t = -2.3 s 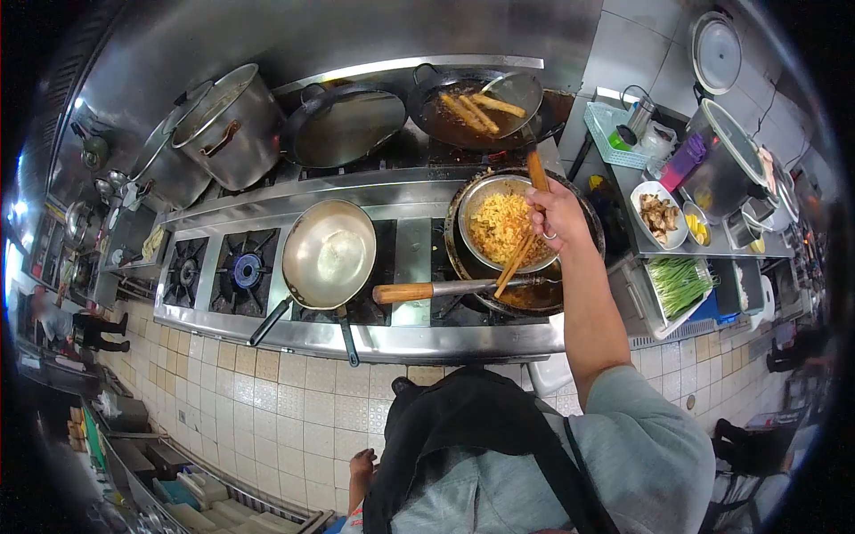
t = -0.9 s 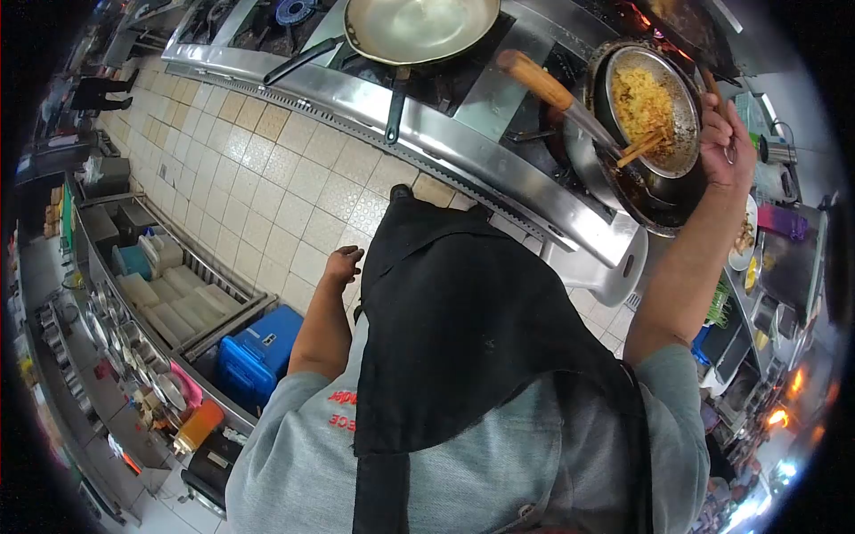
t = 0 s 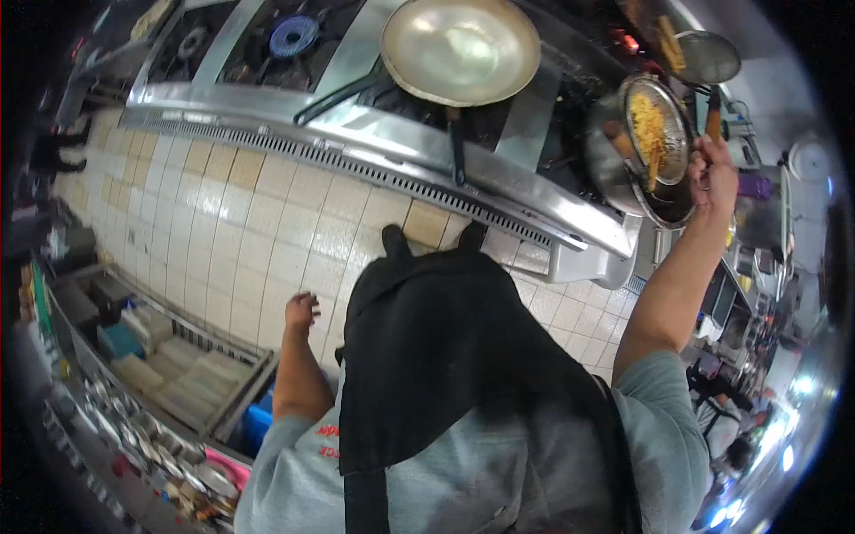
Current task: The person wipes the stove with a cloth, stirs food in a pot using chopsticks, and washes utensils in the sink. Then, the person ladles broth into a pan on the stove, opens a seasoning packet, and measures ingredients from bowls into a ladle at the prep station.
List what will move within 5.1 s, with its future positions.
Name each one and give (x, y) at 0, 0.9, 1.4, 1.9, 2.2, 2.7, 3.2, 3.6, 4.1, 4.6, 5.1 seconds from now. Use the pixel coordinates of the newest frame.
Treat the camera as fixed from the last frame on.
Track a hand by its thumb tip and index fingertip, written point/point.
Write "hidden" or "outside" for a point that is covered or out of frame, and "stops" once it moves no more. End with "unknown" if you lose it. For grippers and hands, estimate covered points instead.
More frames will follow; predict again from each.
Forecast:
mesh skimmer with wooden handle: (708, 64) (693, 53) (722, 63) (738, 88) (711, 68) (714, 68) (746, 78) (739, 79) (738, 82) (705, 57) (697, 61)
left hand: (313, 296)/(311, 294) (385, 284)/(378, 281) (395, 300)/(390, 295) (400, 289)/(392, 284) (396, 289)/(389, 283) (398, 291)/(390, 286) (398, 291)/(391, 286) (399, 293)/(392, 287) (406, 302)/(397, 299) (406, 292)/(399, 288) (415, 192)/(371, 130)
right hand: (706, 138)/(704, 135) (694, 108)/(693, 108) (711, 155)/(713, 135) (722, 162)/(727, 145) (712, 141)/(708, 129) (721, 152)/(716, 137) (726, 168)/(734, 148) (725, 170)/(731, 150) (717, 152)/(723, 137) (713, 131)/(710, 123) (730, 138)/(726, 127)

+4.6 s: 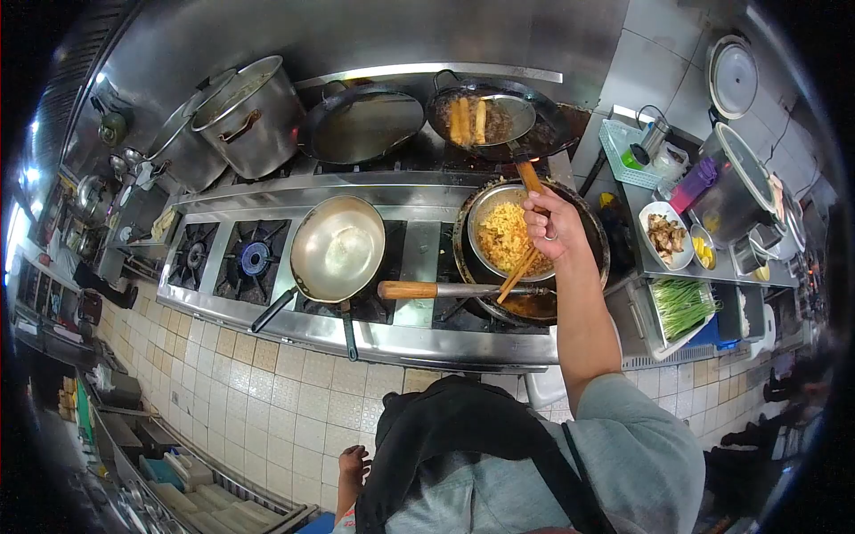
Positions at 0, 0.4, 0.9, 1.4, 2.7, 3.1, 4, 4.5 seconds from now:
mesh skimmer with wooden handle: (505, 123) (509, 131) (524, 151) (524, 151) (524, 151) (524, 151) (520, 109) (510, 100)
left hand: (366, 445)/(364, 443) (230, 371)/(226, 346) unknown
right hand: (534, 195)/(533, 188) (569, 180)/(569, 169) unknown

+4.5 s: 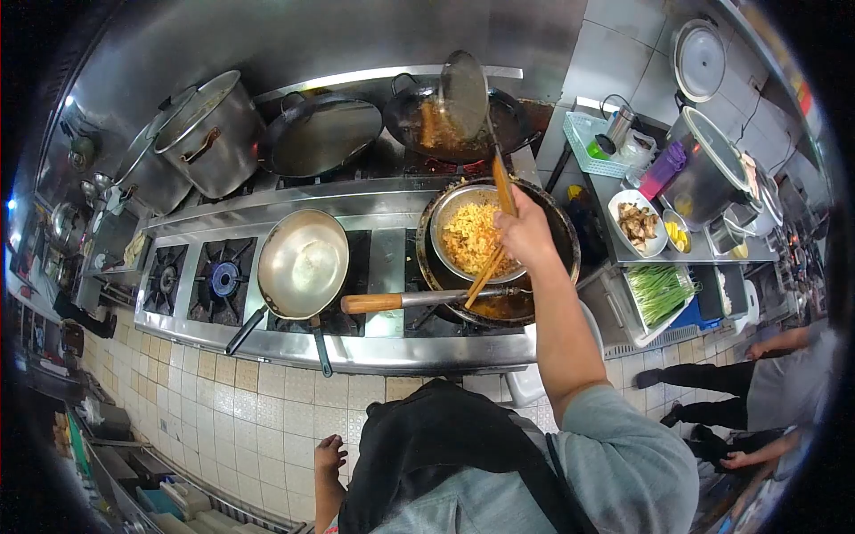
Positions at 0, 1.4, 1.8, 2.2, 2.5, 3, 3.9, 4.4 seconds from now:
mesh skimmer with wooden handle: (466, 99) (460, 130) (463, 140) (471, 159) (467, 158) (467, 158) (467, 158) hidden
left hand: (339, 438)/(338, 437) (339, 456)/(339, 456) (329, 448)/(328, 449) (298, 436)/(299, 435) (295, 437)/(297, 437) (356, 385)/(356, 387) (351, 421)/(352, 420) (281, 458)/(281, 458)
right hand: (500, 214)/(502, 182) (494, 175)/(483, 181) (490, 194)/(480, 197) (483, 201)/(476, 201) (546, 326)/(540, 314) (475, 485)/(474, 495) (505, 490)/(504, 493) (340, 414)/(343, 413)

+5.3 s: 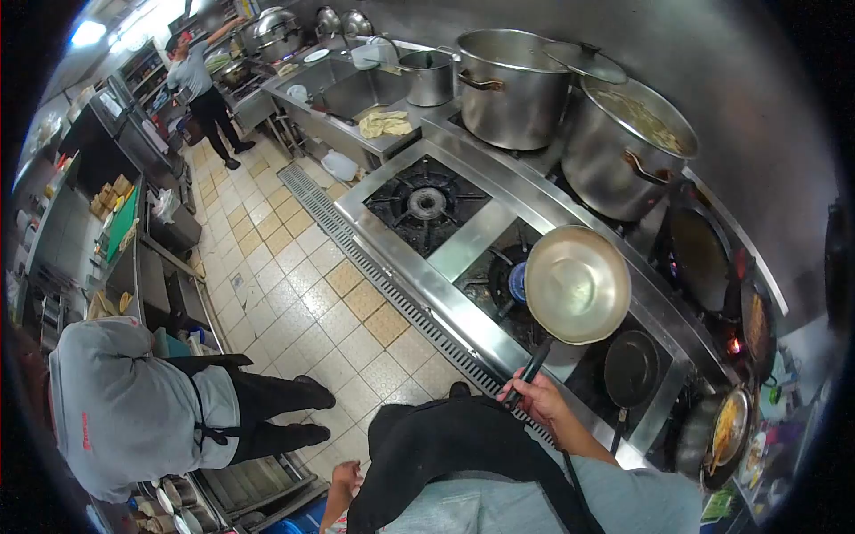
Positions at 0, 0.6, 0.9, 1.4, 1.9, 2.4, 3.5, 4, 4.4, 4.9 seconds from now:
silver frying pan with black handle: (577, 286) (549, 277) (543, 265) stops
long steel ladle with wooden grip: hidden hidden (347, 119) (347, 119) (347, 119) (347, 119) (348, 107) (354, 99) (347, 95) (356, 93)
left hand: (359, 463)/(359, 462) (305, 387)/(307, 392) (280, 312)/(281, 317) (260, 269)/(262, 274) (237, 239)/(238, 244) (275, 125)/(278, 129) (343, 95)/(347, 99) (372, 89)/(375, 93) (378, 74)/(382, 77) (374, 73)/(376, 76)
right hand: (518, 383)/(518, 378) (507, 336)/(512, 366) (454, 261)/(459, 283) (334, 136)/(338, 141) (344, 98)/(350, 104) (397, 60)/(403, 69) (337, 104)/(336, 105) (322, 83)/(332, 85) (322, 86)/(325, 91) (332, 87)/(333, 91)

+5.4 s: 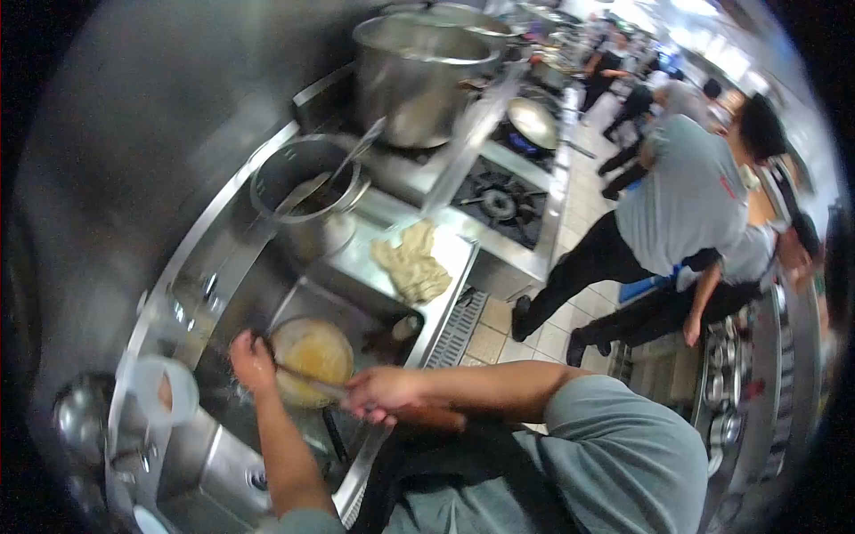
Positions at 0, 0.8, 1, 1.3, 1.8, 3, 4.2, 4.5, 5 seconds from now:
long steel ladle with wooden grip: (318, 383) (314, 375) (315, 373) (310, 365) (376, 304) (571, 319) (637, 243) (635, 185) (605, 86)
left hand: (255, 340)/(245, 334) (221, 335)/(216, 329) (222, 344)/(236, 337) (217, 361)/(222, 353) (233, 314)/(234, 310) (221, 270)/(228, 275) (433, 239)/(410, 227) (453, 233)/(432, 221) (548, 367)/(537, 379)
right hand: (347, 404)/(354, 407) (371, 400)/(365, 396) (386, 395)/(371, 391) (370, 384)/(371, 386) (445, 330)/(448, 334) (590, 369)/(592, 373) (654, 270)/(652, 269) (654, 214)/(646, 217) (628, 119)/(624, 115)

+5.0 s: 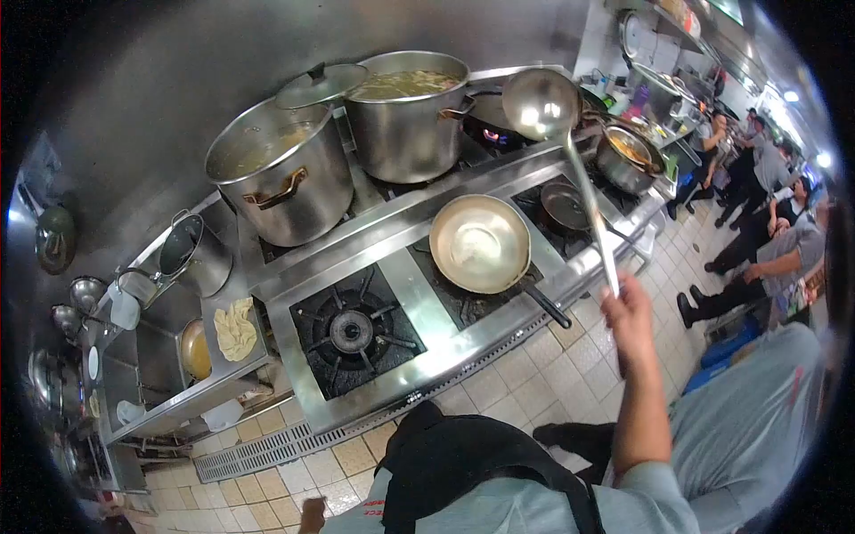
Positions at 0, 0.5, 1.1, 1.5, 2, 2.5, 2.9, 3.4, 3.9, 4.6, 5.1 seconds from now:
long steel ladle with wooden grip: (588, 200) (472, 59) (452, 49) (464, 67) (492, 47) (557, 154) (553, 228) (551, 79) (450, 58) (478, 61) (547, 105)
left hand: (320, 496)/(309, 494) (310, 454)/(308, 454) (415, 494)/(414, 494) (385, 472)/(383, 472) (383, 483)/(386, 484) (362, 448)/(363, 447) (365, 451)/(367, 452) (373, 463)/(374, 464) (381, 476)/(382, 476) (386, 477)/(386, 478) (371, 451)/(371, 450)
right hand: (605, 292)/(607, 279) (526, 64)/(519, 56) (483, 43)/(479, 41) (490, 54)/(491, 57) (543, 35)/(539, 38) (625, 140)/(617, 140) (598, 230)/(592, 223) (626, 104)/(620, 86) (484, 45)/(479, 41) (511, 46)/(509, 49) (616, 92)/(608, 91)

